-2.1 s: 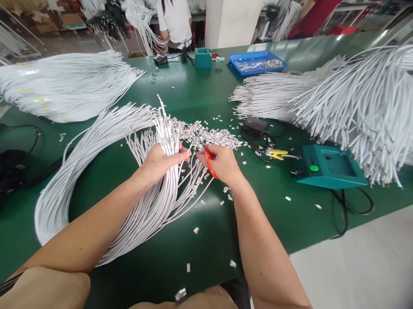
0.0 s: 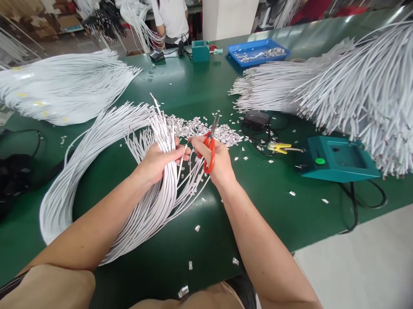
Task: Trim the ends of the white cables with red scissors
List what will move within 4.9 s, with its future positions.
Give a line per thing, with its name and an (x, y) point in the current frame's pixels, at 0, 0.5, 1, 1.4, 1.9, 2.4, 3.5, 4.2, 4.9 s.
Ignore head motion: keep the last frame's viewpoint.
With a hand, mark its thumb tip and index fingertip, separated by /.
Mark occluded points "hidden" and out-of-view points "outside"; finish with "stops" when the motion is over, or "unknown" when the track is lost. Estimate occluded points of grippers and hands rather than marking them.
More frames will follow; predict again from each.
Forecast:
red-handled scissors: (210, 146) (226, 141) (219, 142) (207, 147) (199, 157) (199, 157) (214, 145) (199, 154) (214, 146)
left hand: (188, 149)/(180, 147) (189, 157)/(188, 149) (198, 165)/(192, 160) (193, 153)/(187, 153) (188, 151)/(181, 147) (189, 150)/(181, 147) (191, 155)/(182, 152) (186, 147)/(181, 143) (190, 158)/(187, 149)
right hand: (192, 139)/(192, 146) (211, 132)/(209, 137) (203, 133)/(205, 149) (189, 141)/(191, 151) (194, 155)/(202, 162) (198, 155)/(203, 162) (193, 143)/(195, 149) (199, 151)/(201, 157) (202, 137)/(199, 139)

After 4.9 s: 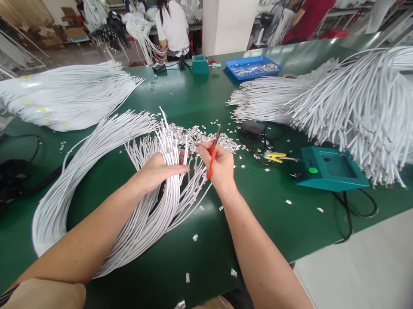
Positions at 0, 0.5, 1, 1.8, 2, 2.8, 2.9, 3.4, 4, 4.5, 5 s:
red-handled scissors: (212, 154) (212, 154) (197, 164) (199, 164) (205, 163) (207, 157) (211, 154) (211, 154) (215, 152) (205, 161) (199, 164)
left hand: (190, 166)/(186, 157) (194, 166)/(190, 164) (188, 159)/(180, 157) (187, 157)/(179, 156) (187, 157)/(179, 156) (188, 161)/(179, 159) (187, 159)/(178, 158) (190, 164)/(187, 159) (195, 170)/(188, 166) (188, 159)/(179, 156) (187, 160)/(181, 156)
right hand: (201, 146)/(198, 147) (192, 150)/(196, 160) (194, 162)/(199, 169) (200, 162)/(202, 168) (197, 160)/(198, 165) (187, 157)/(193, 162) (193, 150)/(198, 161) (196, 150)/(196, 154) (198, 145)/(201, 156) (193, 157)/(198, 163) (197, 163)/(202, 170)

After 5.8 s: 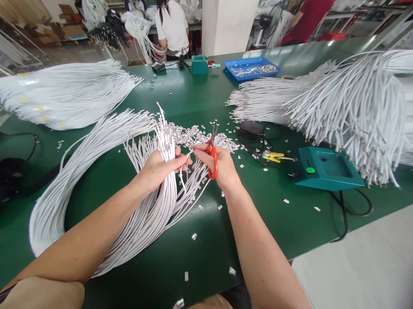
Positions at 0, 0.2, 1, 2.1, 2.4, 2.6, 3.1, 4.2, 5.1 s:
red-handled scissors: (212, 154) (211, 154) (206, 156) (200, 159) (203, 157) (204, 158) (207, 157) stops
left hand: (188, 157)/(181, 157) (190, 160)/(183, 160) (189, 161)/(181, 158) (194, 171)/(193, 164) (188, 162)/(186, 162) (190, 161)/(182, 160) (188, 160)/(181, 158) (187, 156)/(179, 158) (189, 160)/(184, 159)
right hand: (196, 151)/(193, 150) (191, 154)/(192, 153) (190, 156)/(191, 156) (187, 155)/(186, 155) (188, 155)/(189, 158) (188, 152)/(192, 160) (192, 153)/(194, 159) (193, 152)/(191, 152) (191, 152)/(191, 155)

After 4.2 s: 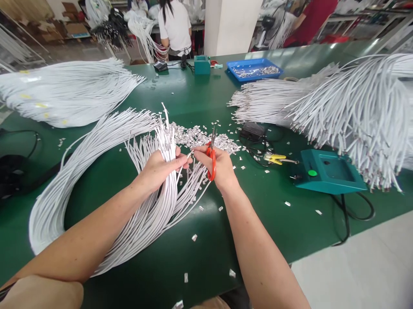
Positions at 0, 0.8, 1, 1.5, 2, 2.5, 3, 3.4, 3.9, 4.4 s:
red-handled scissors: (212, 155) (211, 155) (207, 156) (211, 155) (211, 155) (198, 166) (199, 166) (199, 166) (212, 157) (216, 153)
left hand: (189, 156)/(181, 158) (191, 161)/(185, 160) (189, 160)/(184, 160) (188, 161)/(188, 157) (193, 164)/(190, 163) (190, 158)/(183, 156) (190, 160)/(184, 157) (188, 155)/(181, 153) (191, 163)/(183, 160) (189, 159)/(179, 156)
right hand: (194, 153)/(193, 152) (192, 153)/(193, 155) (191, 153)/(195, 159) (193, 151)/(195, 155) (194, 151)/(193, 155) (192, 163)/(200, 171) (201, 166)/(204, 173) (196, 164)/(201, 172) (195, 156)/(193, 156) (199, 147)/(200, 158)

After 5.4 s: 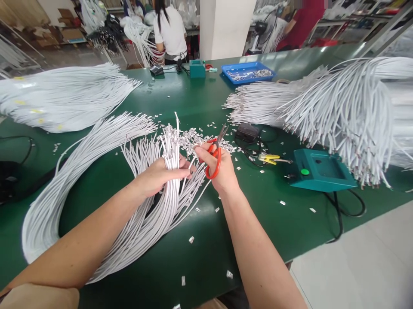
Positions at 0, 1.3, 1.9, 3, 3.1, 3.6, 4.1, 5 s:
red-handled scissors: (215, 152) (194, 166) (194, 166) (205, 157) (205, 157) (208, 155) (207, 155) (175, 193)
looped bundle of white cables: (166, 196) (160, 193) (159, 193) (162, 194) (162, 194) (162, 195) (160, 192) (141, 222)
left hand: (192, 170)/(182, 168) (184, 158)/(175, 158) (183, 157)/(175, 155) (187, 163)/(176, 162) (186, 163)/(176, 161) (186, 163)/(177, 162) (183, 159)/(171, 157) unknown
right hand: (195, 149)/(197, 153) (187, 165)/(197, 172) (192, 164)/(198, 172) (186, 157)/(191, 162) (187, 157)/(190, 160) (189, 156)/(189, 156) (189, 153)/(191, 158) (174, 193)/(175, 196)

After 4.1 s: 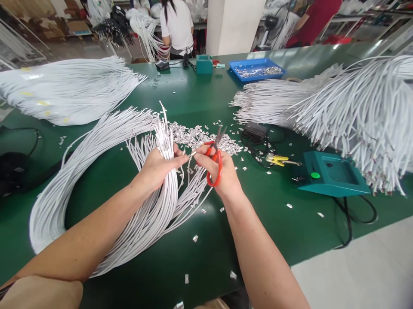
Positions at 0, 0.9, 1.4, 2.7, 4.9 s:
red-handled scissors: (215, 154) (180, 191) (166, 229) (198, 163) (253, 276)
looped bundle of white cables: (165, 191) (146, 220) (134, 238) (155, 212) hidden
right hand: (196, 152)/(198, 157) (178, 192)/(180, 195) (162, 234)/(162, 234) (177, 158)/(181, 157) (167, 260)/(147, 290)

